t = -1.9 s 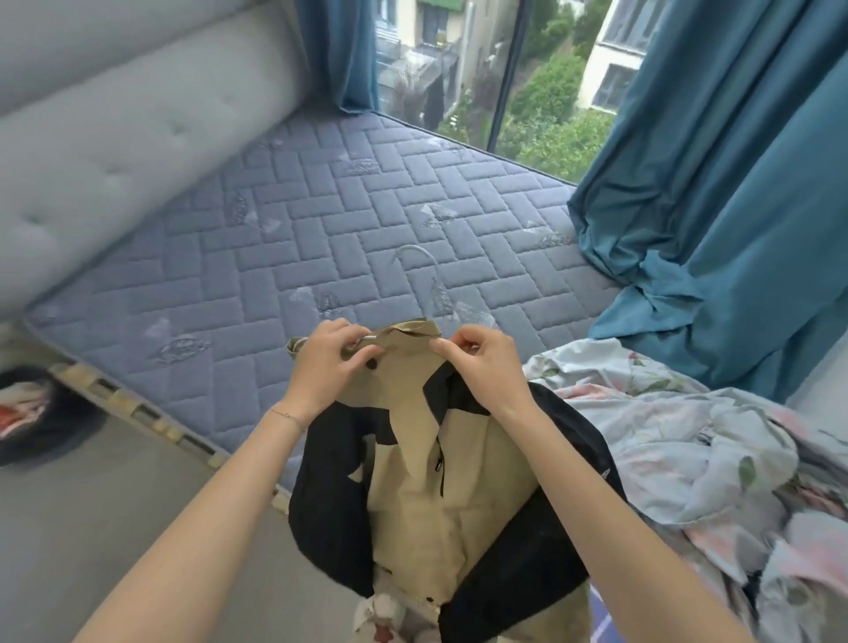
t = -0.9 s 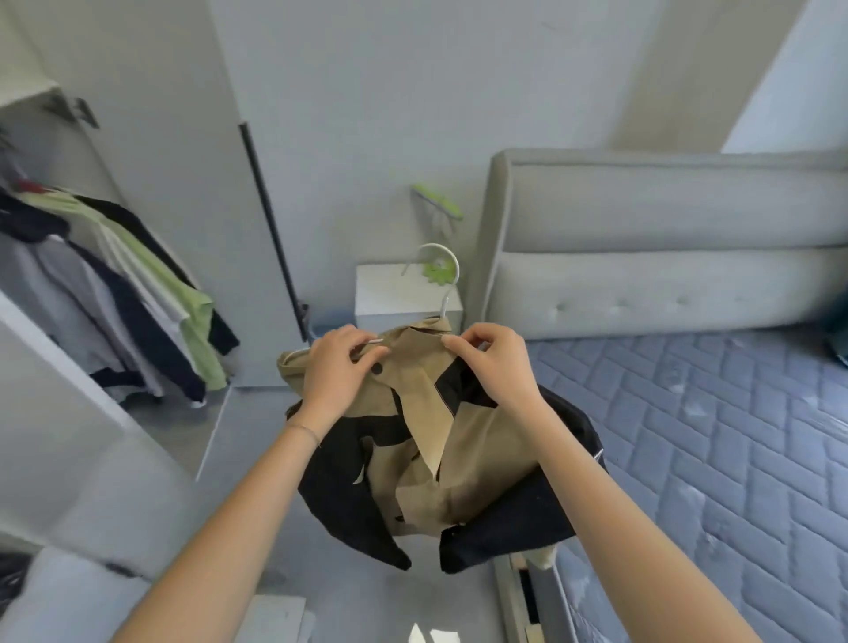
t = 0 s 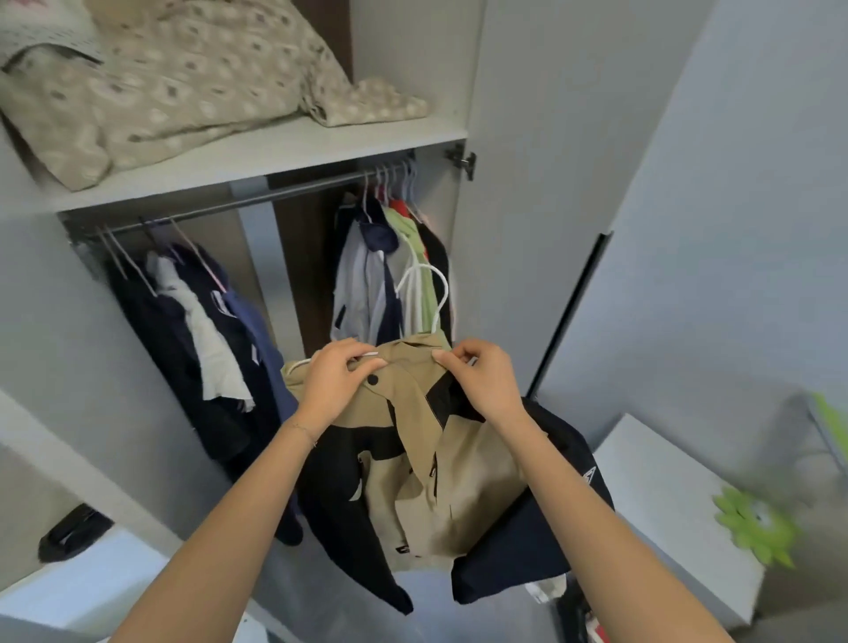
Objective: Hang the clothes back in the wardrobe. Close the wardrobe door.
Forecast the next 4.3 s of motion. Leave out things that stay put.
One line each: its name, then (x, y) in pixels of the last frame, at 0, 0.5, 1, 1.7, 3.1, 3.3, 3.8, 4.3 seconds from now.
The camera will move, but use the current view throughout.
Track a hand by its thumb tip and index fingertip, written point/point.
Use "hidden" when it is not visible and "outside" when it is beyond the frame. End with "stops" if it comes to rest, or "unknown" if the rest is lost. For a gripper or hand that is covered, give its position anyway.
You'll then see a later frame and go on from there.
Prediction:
tan and black jacket on a white hanger: (437, 471) (399, 378) (381, 344) (380, 306) (371, 296) (376, 307) stops
left hand: (381, 355)/(381, 355) (352, 293)/(350, 290) (334, 265)/(329, 259) (317, 253)/(304, 241) (314, 261)/(300, 253) (313, 268)/(298, 257) (334, 301)/(310, 283) (343, 388)/(299, 361)
right hand: (432, 347)/(443, 367) (388, 277)/(400, 292) (365, 254)/(377, 266) (365, 224)/(364, 228) (363, 232)/(366, 224) (373, 235)/(374, 224) (400, 268)/(398, 243) (413, 327)/(401, 288)

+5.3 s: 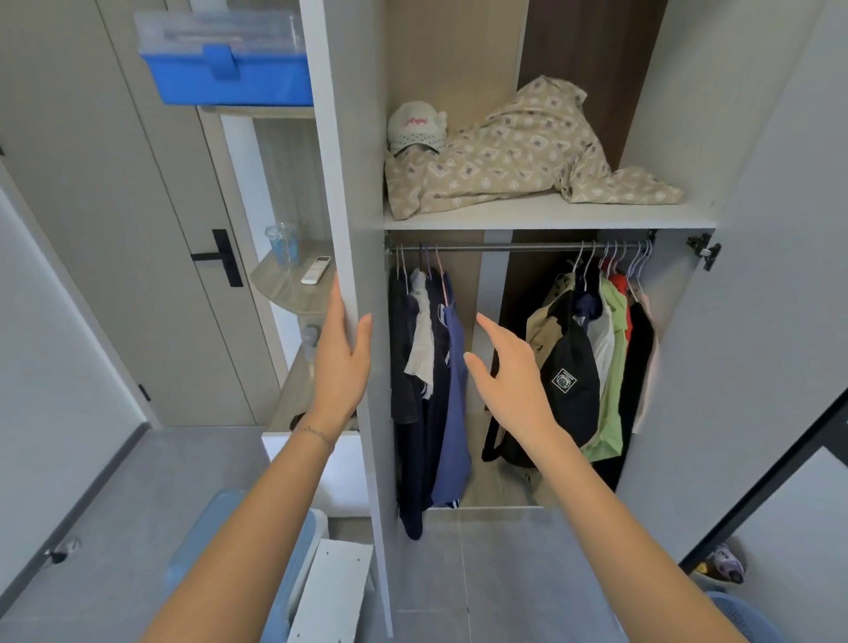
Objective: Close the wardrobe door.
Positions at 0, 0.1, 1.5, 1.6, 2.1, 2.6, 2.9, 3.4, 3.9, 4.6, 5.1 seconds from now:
glossy white wardrobe door: (358, 252) (362, 251) (444, 218) (448, 215) (458, 222) stops
white wardrobe door with black edge handle: (755, 318) (755, 318) (755, 318) (755, 318) (755, 318) (755, 318) (755, 318) (798, 274) (683, 253) (639, 232) (636, 229)
left hand: (368, 315)/(344, 274) (382, 317)/(358, 275) (544, 244)/(536, 212) (544, 243)/(536, 213) (549, 249)/(546, 219) (668, 307)/(659, 269) (735, 326)/(721, 287) (731, 320)/(717, 282) (601, 288)/(586, 258) (537, 259)/(532, 227) (529, 261)/(526, 230)
right hand: (470, 352)/(480, 312) (483, 357)/(496, 320) (578, 274)/(584, 254) (577, 276)/(582, 256) (592, 282)/(600, 262) (768, 328)/(776, 298) outside outside (666, 309)/(668, 280) (573, 272)/(580, 244) (565, 268)/(569, 238)

